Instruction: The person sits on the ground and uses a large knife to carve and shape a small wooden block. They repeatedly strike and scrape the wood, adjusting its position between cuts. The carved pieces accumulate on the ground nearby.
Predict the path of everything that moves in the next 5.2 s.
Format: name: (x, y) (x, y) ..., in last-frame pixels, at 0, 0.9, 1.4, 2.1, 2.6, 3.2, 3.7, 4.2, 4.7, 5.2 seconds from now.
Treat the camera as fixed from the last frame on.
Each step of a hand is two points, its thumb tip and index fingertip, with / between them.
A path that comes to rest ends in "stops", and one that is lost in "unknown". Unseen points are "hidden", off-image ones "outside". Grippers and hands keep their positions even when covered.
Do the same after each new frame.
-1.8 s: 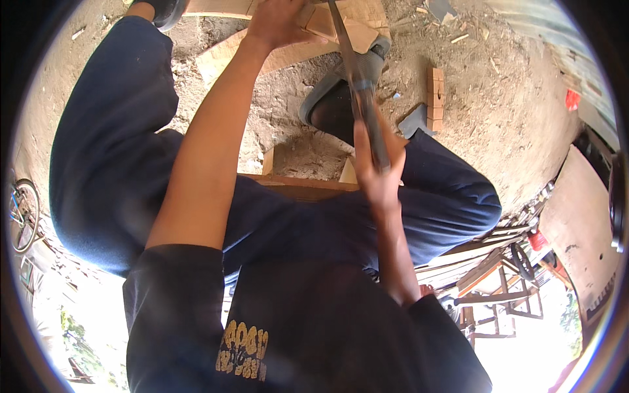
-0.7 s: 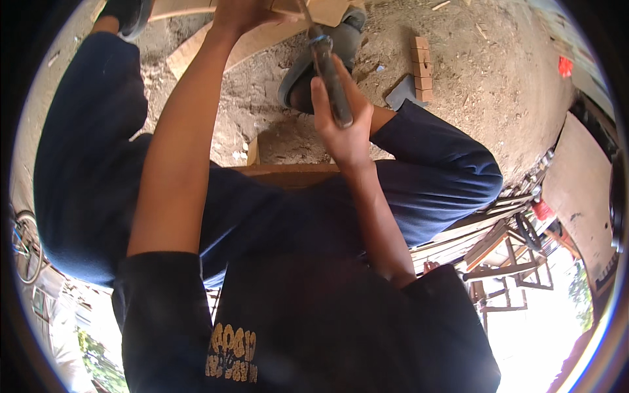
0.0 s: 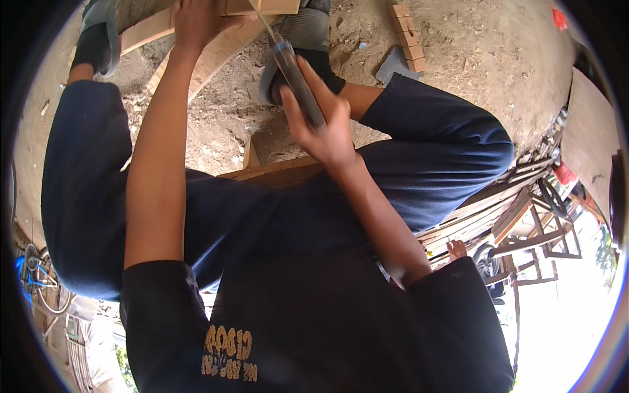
hand saw with dark handle: (280, 46) (287, 38) (305, 71) (287, 40) (307, 80) (284, 22) (305, 52) (307, 79) (296, 51) (272, 31)
left hand: (239, 25)/outside (250, 20)/outside (253, 18)/outside (254, 18)/outside (253, 21)/outside (255, 18)/outside (254, 20)/outside (250, 20)/outside stops
right hand: (290, 101)/(307, 66) (292, 86)/(307, 55) (307, 105)/(320, 73) (294, 89)/(308, 56) (308, 112)/(321, 79) (293, 80)/(305, 50) (306, 91)/(313, 64) (310, 113)/(323, 81) (302, 99)/(313, 68) (280, 92)/(298, 54)

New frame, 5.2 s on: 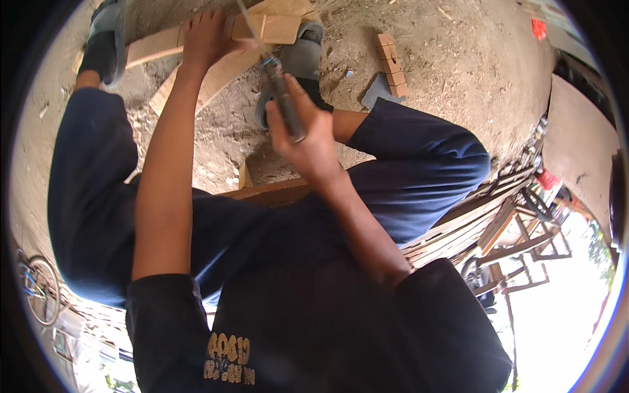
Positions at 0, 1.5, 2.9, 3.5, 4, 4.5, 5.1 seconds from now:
hand saw with dark handle: (270, 63) (283, 77) (294, 84) (285, 72) (268, 58) (289, 97) (278, 68)
right hand: (276, 120)/(293, 85) (298, 130)/(302, 92) (302, 129)/(306, 91) (299, 123)/(302, 83) (289, 120)/(291, 81) (297, 139)/(304, 98) (289, 124)/(296, 82)

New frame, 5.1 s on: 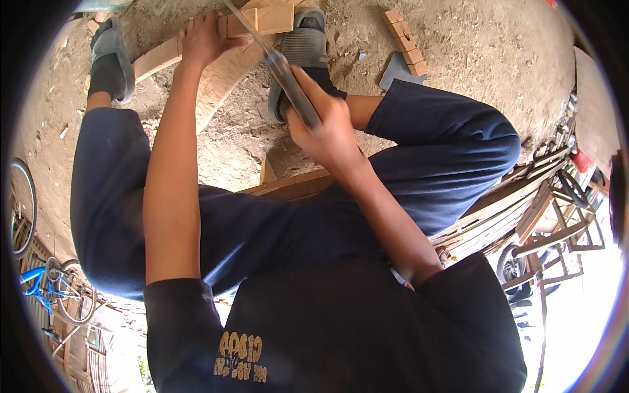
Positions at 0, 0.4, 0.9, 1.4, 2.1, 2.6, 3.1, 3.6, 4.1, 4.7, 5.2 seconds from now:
hand saw with dark handle: (276, 60) (278, 59) (269, 51) (297, 81) (282, 48) (301, 81) (302, 95) (306, 84) (299, 72) (313, 90) (284, 57)
right hand: (297, 115)/(298, 71) (303, 112)/(300, 73) (297, 108)/(295, 68) (315, 125)/(314, 84) (311, 103)/(307, 68) (319, 122)/(317, 85) (319, 137)/(317, 95) (325, 136)/(325, 93) (322, 124)/(321, 83) (328, 132)/(327, 91) (311, 113)/(309, 70)

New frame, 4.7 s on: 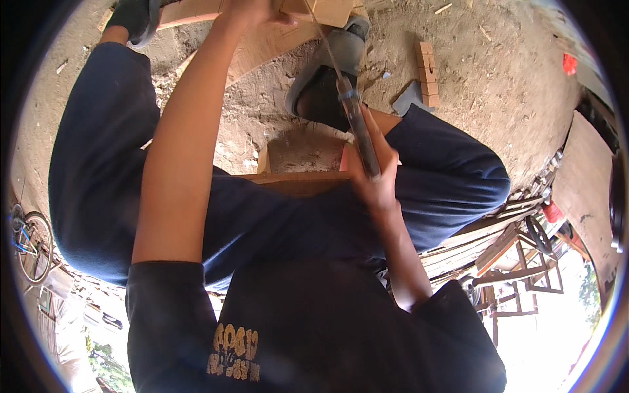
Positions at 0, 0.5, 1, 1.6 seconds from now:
hand saw with dark handle: (348, 95) (332, 54) (337, 65) (342, 77)
right hand: (349, 138)/(360, 100) (339, 116)/(351, 75) (342, 119)/(354, 79) (341, 129)/(355, 89)

